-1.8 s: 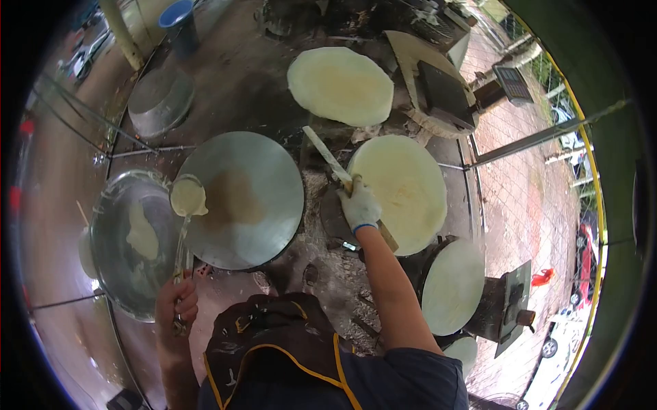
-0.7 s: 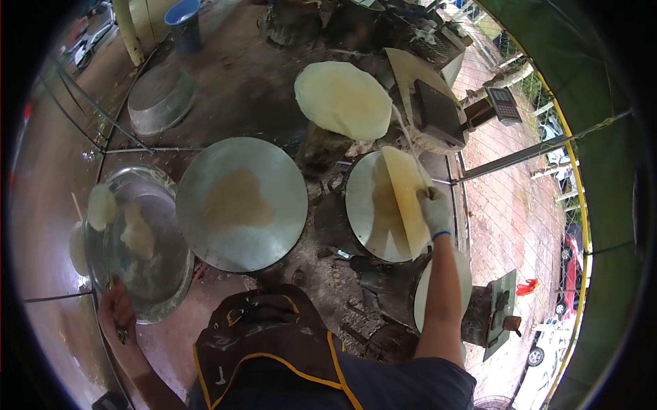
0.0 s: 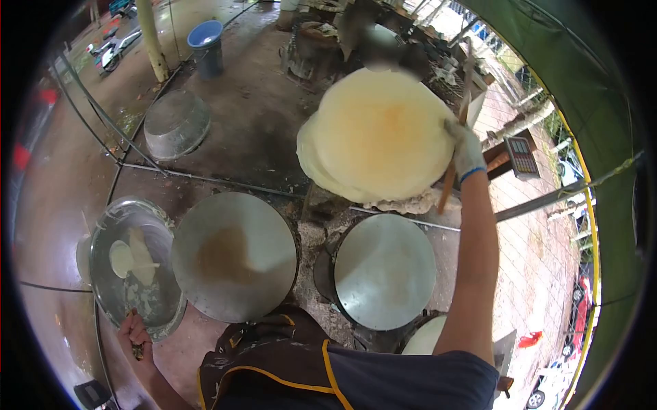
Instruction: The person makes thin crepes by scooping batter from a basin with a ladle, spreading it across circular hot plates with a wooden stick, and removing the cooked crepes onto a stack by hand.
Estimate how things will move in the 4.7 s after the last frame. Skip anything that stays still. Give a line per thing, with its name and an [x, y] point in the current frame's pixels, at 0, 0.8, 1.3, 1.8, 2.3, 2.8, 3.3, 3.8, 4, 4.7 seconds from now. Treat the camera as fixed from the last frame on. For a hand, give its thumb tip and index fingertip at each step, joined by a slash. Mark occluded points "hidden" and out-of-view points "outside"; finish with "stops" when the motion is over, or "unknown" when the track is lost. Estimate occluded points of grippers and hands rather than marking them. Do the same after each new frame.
long-handled metal ladle: [126, 287] [102, 290] [111, 308] [117, 280] [128, 294] [122, 293] [105, 292] [62, 289] [90, 309] [406, 338]
flat wooden spreading stick: [461, 121] [407, 176] [149, 287] [126, 284] [124, 270] [136, 267] [132, 285] [88, 285] [143, 310] [394, 354]
thin round crepe: [382, 133] [351, 153] stops
left hand: [127, 315]/[132, 309] [112, 329]/[118, 320] [119, 319]/[120, 323] [126, 307]/[125, 303] [136, 327]/[129, 318] [132, 324]/[127, 317] [115, 325]/[117, 321] [76, 318]/[76, 312] [108, 345]/[108, 335] [395, 348]/[395, 349]
right hand: [444, 124]/[442, 122] [392, 182]/[394, 181] [158, 290]/[160, 285] [132, 291]/[135, 286] [127, 271]/[128, 266] [141, 269]/[149, 267] [141, 295]/[141, 289] [94, 301]/[96, 291] [151, 325]/[151, 310] [388, 373]/[398, 360]

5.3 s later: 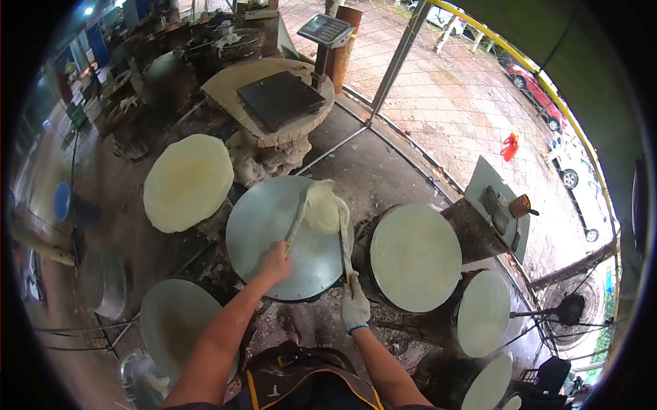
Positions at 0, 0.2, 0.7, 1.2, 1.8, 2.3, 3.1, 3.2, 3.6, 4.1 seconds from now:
long-handled metal ladle: [299, 219] [284, 210] [256, 208] [236, 221] [208, 238] [203, 261] [262, 318] [268, 322] [269, 319] [207, 314]
flat wooden spreading stick: [346, 256] [324, 241] [327, 240] [294, 232] [287, 229] [283, 240] [290, 259] [309, 245] [323, 232] [262, 313]
left hand: [285, 257]/[284, 245] [267, 248]/[267, 236] [231, 251]/[234, 229] [207, 268]/[212, 244] [212, 294]/[211, 290] [228, 303]/[224, 298] [282, 364]/[272, 354] [288, 367]/[278, 357] [284, 367]/[273, 356] [224, 362]/[212, 351]
right hand: [345, 285]/[352, 272] [331, 267]/[333, 259] [320, 263]/[326, 255] [306, 249]/[307, 244] [299, 246]/[297, 242] [300, 243]/[296, 243] [314, 251]/[312, 253] [321, 242]/[320, 245] [329, 247]/[325, 246] [278, 327]/[277, 315]

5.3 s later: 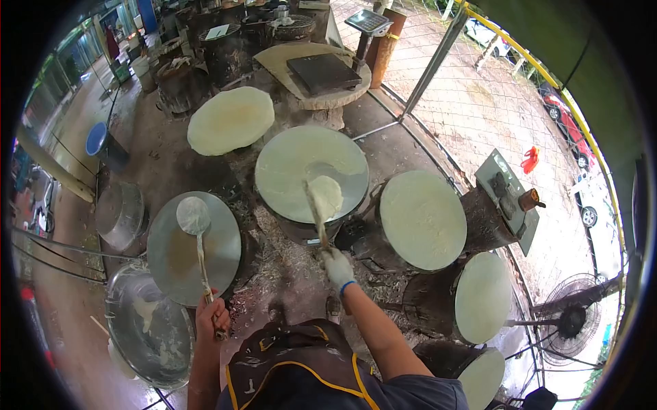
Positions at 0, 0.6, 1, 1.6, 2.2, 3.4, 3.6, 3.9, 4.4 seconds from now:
long-handled metal ladle: [200, 253] [255, 248] [253, 234] [271, 237] [286, 235] [213, 206] [190, 220] [184, 236] [158, 235]
flat wooden spreading stick: [320, 228] [340, 226] [354, 178] [361, 194] [351, 169] [324, 207] [281, 221] [227, 242] [197, 241]
left hand: [214, 300]/[214, 290] [275, 298]/[271, 288] [259, 282]/[259, 271] [271, 273]/[272, 267] [290, 268]/[288, 265] [229, 257]/[230, 252] [208, 260]/[206, 256] [189, 267]/[183, 261] [161, 268]/[155, 257]
right hand: [323, 250]/[326, 247] [357, 246]/[355, 242] [357, 199]/[360, 193] [356, 212]/[357, 207] [356, 186]/[352, 185] [332, 226]/[330, 217] [290, 236]/[289, 226] [237, 263]/[242, 250] [203, 259]/[208, 253]

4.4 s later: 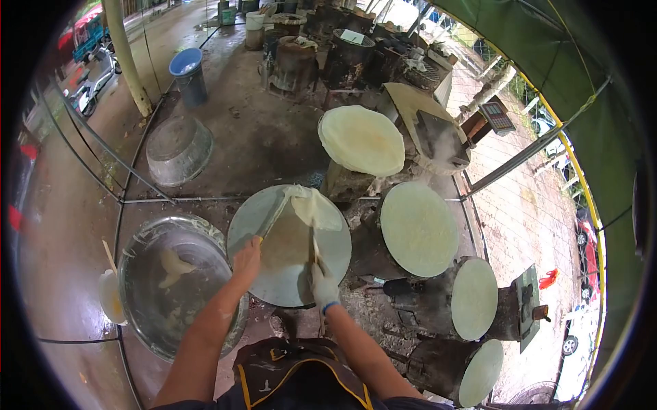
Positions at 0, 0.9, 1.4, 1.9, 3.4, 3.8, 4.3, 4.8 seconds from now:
long-handled metal ladle: [272, 218] [237, 239] [229, 270] [203, 293] [253, 337] [172, 361] [163, 381] [192, 382]
flat wooden spreading stick: [315, 246] [306, 242] [285, 246] [313, 232] [332, 295] [266, 324] [291, 314] [285, 330]
left hand: [257, 253]/[255, 239] [207, 283]/[214, 262] [209, 323]/[210, 303] [235, 339]/[222, 330] [260, 378]/[250, 367] [208, 407]/[208, 396] outside/[195, 407] outside/[217, 406]
right hand: [318, 267]/[318, 262] [309, 256]/[310, 251] [307, 252]/[303, 249] [315, 235]/[309, 232] [337, 314]/[331, 309] [277, 340]/[276, 332] [284, 332]/[284, 327] [300, 344]/[298, 340]

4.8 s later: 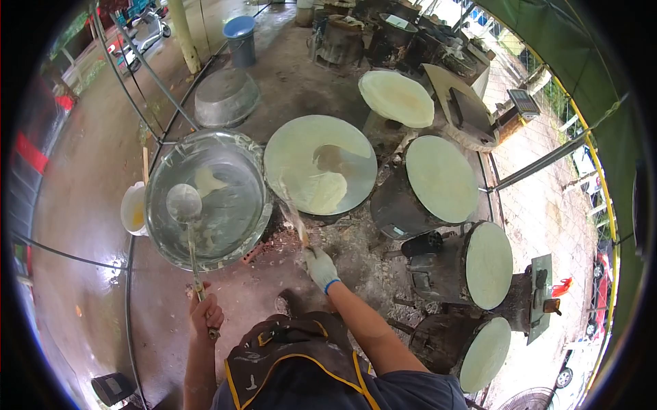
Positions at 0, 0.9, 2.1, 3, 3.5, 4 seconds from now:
long-handled metal ladle: [192, 246] [300, 236] [296, 215] [326, 225] [309, 202] [311, 183]
flat wooden spreading stick: [301, 231] [377, 187] [359, 184] [369, 161] [373, 193] [372, 197]
left hand: [207, 298]/[207, 284] [323, 287]/[317, 276] [303, 257]/[301, 248] [336, 258]/[333, 255] [323, 231]/[317, 229] [319, 218]/[318, 218]
right hand: [312, 248]/[311, 247] [386, 207]/[383, 211] [363, 193]/[365, 189] [380, 175]/[377, 171] [383, 199]/[377, 196] [374, 209]/[371, 202]

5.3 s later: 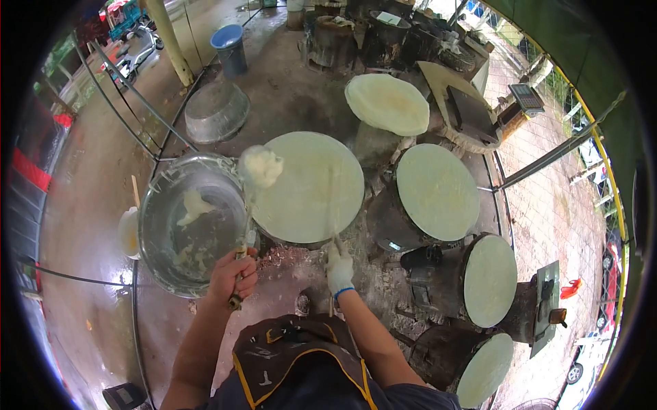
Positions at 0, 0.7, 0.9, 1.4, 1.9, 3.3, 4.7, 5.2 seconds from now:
long-handled metal ladle: [249, 213] [408, 315] [455, 377] outside outside outside outside [178, 272]
flat wooden spreading stick: [337, 238] [454, 357] outside outside outside hidden outside [221, 258]
left hand: [248, 256]/[253, 253] [373, 340]/[377, 337] [432, 385]/[433, 384] outside outside outside outside [186, 286]/[182, 289]
right hand: [328, 246]/[333, 237] [437, 373]/[433, 368] outside outside outside unknown

